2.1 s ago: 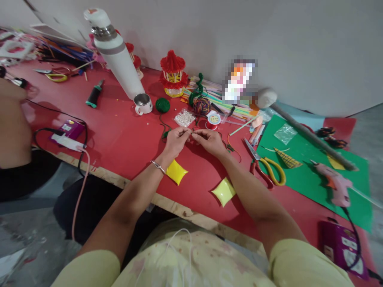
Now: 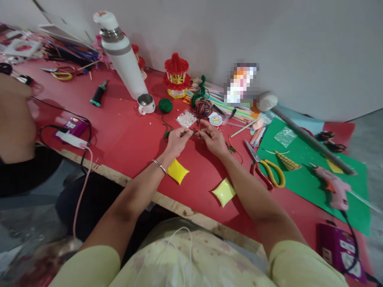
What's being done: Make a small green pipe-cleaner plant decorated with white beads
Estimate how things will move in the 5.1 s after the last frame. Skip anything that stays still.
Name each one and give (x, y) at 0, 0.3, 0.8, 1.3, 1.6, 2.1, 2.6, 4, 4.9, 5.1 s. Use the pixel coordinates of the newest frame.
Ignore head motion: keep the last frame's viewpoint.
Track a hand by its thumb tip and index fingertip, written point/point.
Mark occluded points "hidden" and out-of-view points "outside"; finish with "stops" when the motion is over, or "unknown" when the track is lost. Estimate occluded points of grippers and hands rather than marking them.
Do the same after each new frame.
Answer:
right hand: (199, 132)/(198, 123) (197, 134)/(195, 133) (197, 134)/(194, 134) (196, 134)/(193, 134) (198, 132)/(197, 133) (196, 133)/(195, 135) (197, 133)/(195, 133) (198, 132)/(198, 127) (196, 135)/(193, 133) (196, 135)/(194, 136)

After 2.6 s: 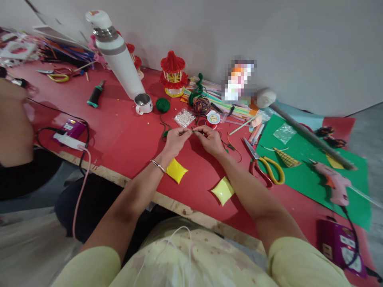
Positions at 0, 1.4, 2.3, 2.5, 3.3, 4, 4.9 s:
right hand: (195, 132)/(193, 132) (196, 131)/(196, 126) (195, 133)/(191, 132) (194, 134)/(192, 134) (196, 133)/(194, 123) (196, 131)/(196, 135) (194, 132)/(193, 134)

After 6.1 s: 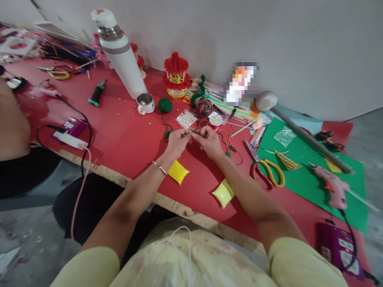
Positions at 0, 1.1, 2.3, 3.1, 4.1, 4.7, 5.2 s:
dark multicolored yarn strand: (191, 132) (196, 134) stops
right hand: (192, 133)/(203, 135) (197, 131)/(205, 130) (199, 129)/(202, 124) (201, 128)/(203, 125) (199, 128)/(205, 128) (198, 129)/(203, 128) (201, 126)/(202, 130)

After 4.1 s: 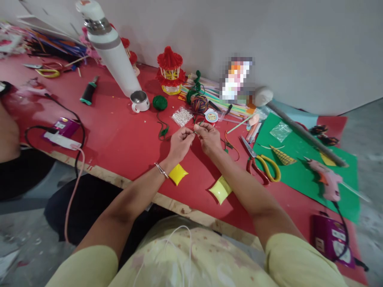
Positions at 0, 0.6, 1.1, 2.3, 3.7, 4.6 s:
left hand: (194, 135)/(192, 136) (193, 134)/(194, 131) (192, 133)/(194, 134) (190, 132)/(191, 138) (185, 139)/(187, 141) (188, 142)/(191, 144)
right hand: (195, 125)/(201, 125) (194, 126)/(199, 125) (196, 123)/(197, 128) (193, 128)/(194, 136) (192, 132)/(189, 129) (201, 132)/(197, 130)

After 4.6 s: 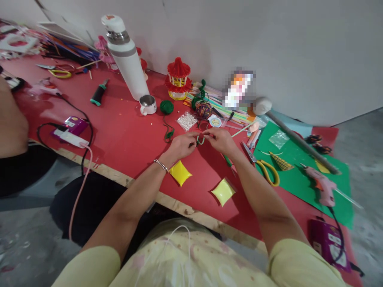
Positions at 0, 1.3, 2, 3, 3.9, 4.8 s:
left hand: (192, 145)/(195, 147) (199, 145)/(199, 146) (196, 139)/(195, 141) (194, 133)/(195, 134) (191, 131)/(190, 134) (193, 133)/(187, 136)
right hand: (205, 136)/(202, 134) (219, 120)/(216, 125) (198, 141)/(196, 139) (199, 136)/(196, 137) (198, 137)/(198, 139) (202, 142)/(199, 139)

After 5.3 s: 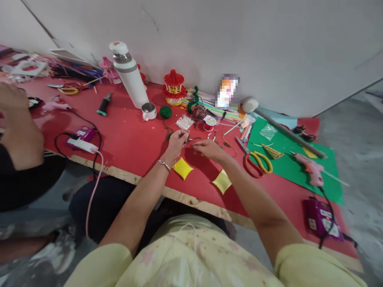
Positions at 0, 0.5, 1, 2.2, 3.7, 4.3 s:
right hand: (194, 145)/(194, 148) (192, 131)/(194, 133) (196, 130)/(194, 132) (193, 133)/(192, 139) (193, 134)/(191, 137) (192, 136)/(189, 138)

